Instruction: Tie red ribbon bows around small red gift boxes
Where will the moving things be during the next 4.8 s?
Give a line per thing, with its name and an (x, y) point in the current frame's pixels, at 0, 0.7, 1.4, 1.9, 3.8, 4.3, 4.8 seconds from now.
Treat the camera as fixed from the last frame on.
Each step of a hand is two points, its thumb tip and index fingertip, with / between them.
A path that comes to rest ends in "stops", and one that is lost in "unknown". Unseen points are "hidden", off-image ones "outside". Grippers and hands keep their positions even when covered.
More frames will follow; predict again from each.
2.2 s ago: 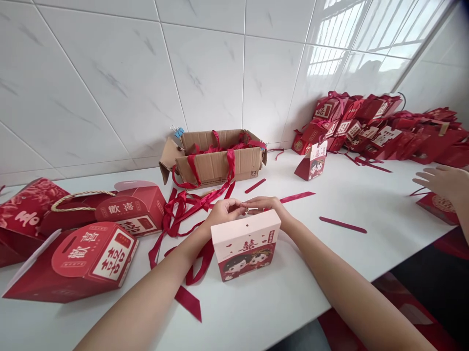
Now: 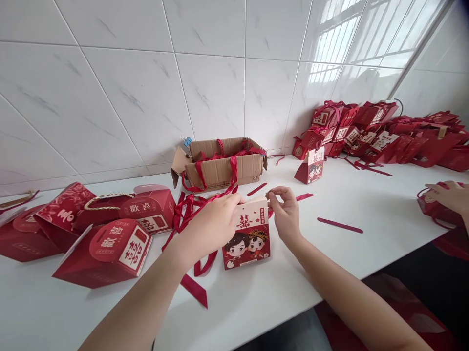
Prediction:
gift box with cartoon couple print: (247, 234) (254, 233) (256, 232) (254, 231) (256, 230) (255, 227) (259, 215)
gold handle strap: hidden (280, 194) (263, 231) (261, 231) (260, 230) (259, 226) (259, 211)
left hand: (236, 211)/(247, 210) (246, 209)/(249, 215) stops
right hand: (271, 193)/(273, 194) (286, 186)/(288, 186) (258, 212)/(255, 210) (257, 214)/(259, 204) (258, 212)/(267, 212) stops

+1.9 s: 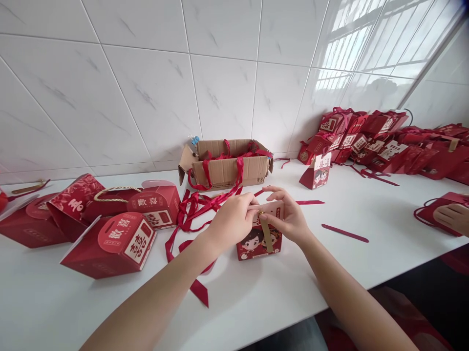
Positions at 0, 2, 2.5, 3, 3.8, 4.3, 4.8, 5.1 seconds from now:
gift box with cartoon couple print: (259, 232) (257, 232) (255, 229) (259, 217) (272, 215) (275, 214) (257, 243) (255, 237)
gold handle strap: (267, 232) (265, 231) (264, 227) (265, 212) (272, 213) (269, 209) (247, 198) (248, 208)
right hand: (263, 215)/(266, 205) (264, 214)/(273, 214) (264, 214)/(273, 214) (264, 213)/(274, 213) (274, 201)/(286, 208) (279, 196)/(288, 203) (258, 232)/(272, 232) (259, 235)/(264, 235)

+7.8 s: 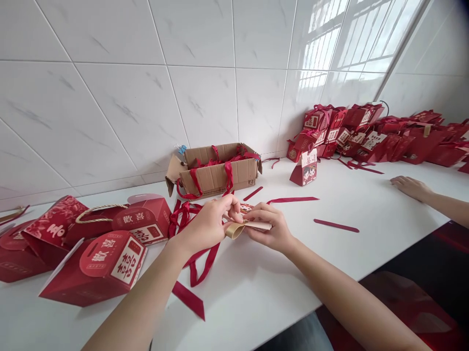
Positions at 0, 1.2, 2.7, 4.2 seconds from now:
gift box with cartoon couple print: (248, 226) (250, 232) (279, 200) (300, 173)
gold handle strap: (234, 230) (245, 227) (281, 175) (299, 154)
long red satin ribbon: (204, 265) (204, 265) (249, 219) (284, 246)
left hand: (238, 225)/(237, 218) (254, 226)/(246, 221) (254, 226)/(247, 207) (280, 274)/(289, 273)
right hand: (247, 228)/(243, 222) (251, 227)/(251, 225) (285, 184)/(286, 187) (278, 194)/(289, 188)

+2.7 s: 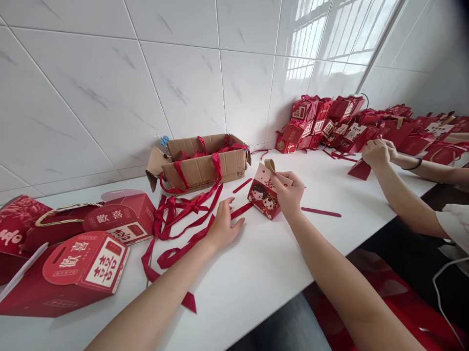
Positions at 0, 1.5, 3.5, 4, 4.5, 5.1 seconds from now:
gift box with cartoon couple print: (268, 191) (288, 159) stops
gold handle strap: (270, 167) (286, 144) stops
red floral gift box: (16, 229) (16, 229) (16, 229) (8, 240) (146, 209) (249, 186)
long red satin ribbon: (238, 212) (273, 236) (234, 217) (235, 231) (235, 231) (225, 231)
left hand: (244, 219)/(236, 200) (270, 263)/(278, 261) (202, 242)/(205, 224) (16, 229)/outside unknown
right hand: (273, 175)/(274, 178) (267, 186)/(277, 180) (279, 181)/(281, 174) (278, 181)/(276, 180) (276, 183)/(277, 183) (255, 194)/(256, 179)

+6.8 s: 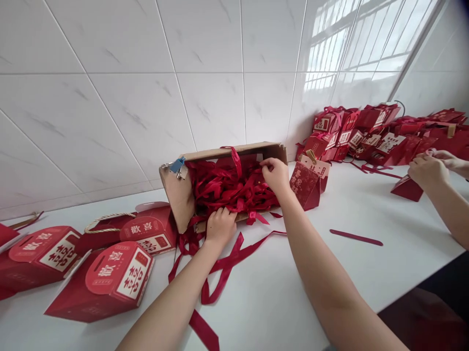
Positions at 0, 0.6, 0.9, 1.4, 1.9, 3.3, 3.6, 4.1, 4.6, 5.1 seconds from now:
long red satin ribbon: (245, 252) (245, 252) (245, 252) (245, 252) (245, 252) (263, 237) (263, 241) stops
left hand: (230, 222)/(235, 217) (229, 222)/(233, 217) (230, 222)/(233, 218) (229, 222)/(233, 217) (229, 221)/(233, 215) (236, 217)/(231, 202) (253, 222)/(253, 220) (265, 228)/(264, 233) (264, 226)/(262, 232) (262, 223)/(258, 230)
right hand: (266, 169)/(260, 167) (270, 189)/(260, 183) (264, 186)/(263, 184) (262, 185)/(266, 183) (272, 176)/(268, 169) (279, 206)/(269, 203) (273, 227)/(265, 231) (269, 232)/(262, 239) (268, 230)/(261, 237) (261, 230)/(260, 226)

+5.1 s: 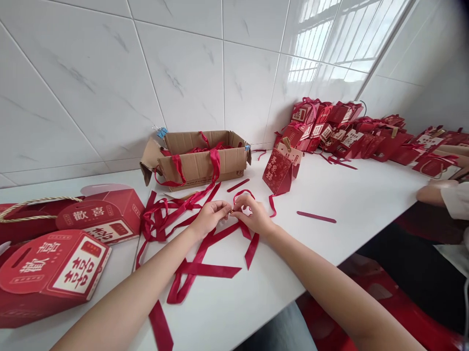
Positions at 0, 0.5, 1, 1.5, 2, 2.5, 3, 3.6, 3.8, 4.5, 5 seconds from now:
red floral gift box: (278, 172) (278, 172) (278, 172) (281, 171) (239, 206) (243, 218) (243, 220) (255, 220) (261, 216) (278, 208) (281, 219)
left hand: (234, 206)/(231, 214) (237, 209)/(233, 215) (232, 203)/(234, 212) (233, 206)/(235, 215) (228, 194)/(215, 175) (243, 200)/(241, 203) (244, 205)/(244, 204) (256, 221)/(245, 205) (251, 217)/(237, 195) (240, 208)/(241, 212) (224, 185)/(210, 186)
right hand: (233, 213)/(233, 210) (234, 215)/(235, 216) (253, 195)/(249, 191) (277, 179)/(276, 178) (257, 208)/(254, 207) (253, 206)/(252, 201) (252, 208)/(250, 204) (255, 208)/(263, 206) (257, 205)/(266, 205) (269, 188)/(274, 193) (262, 202)/(269, 204)

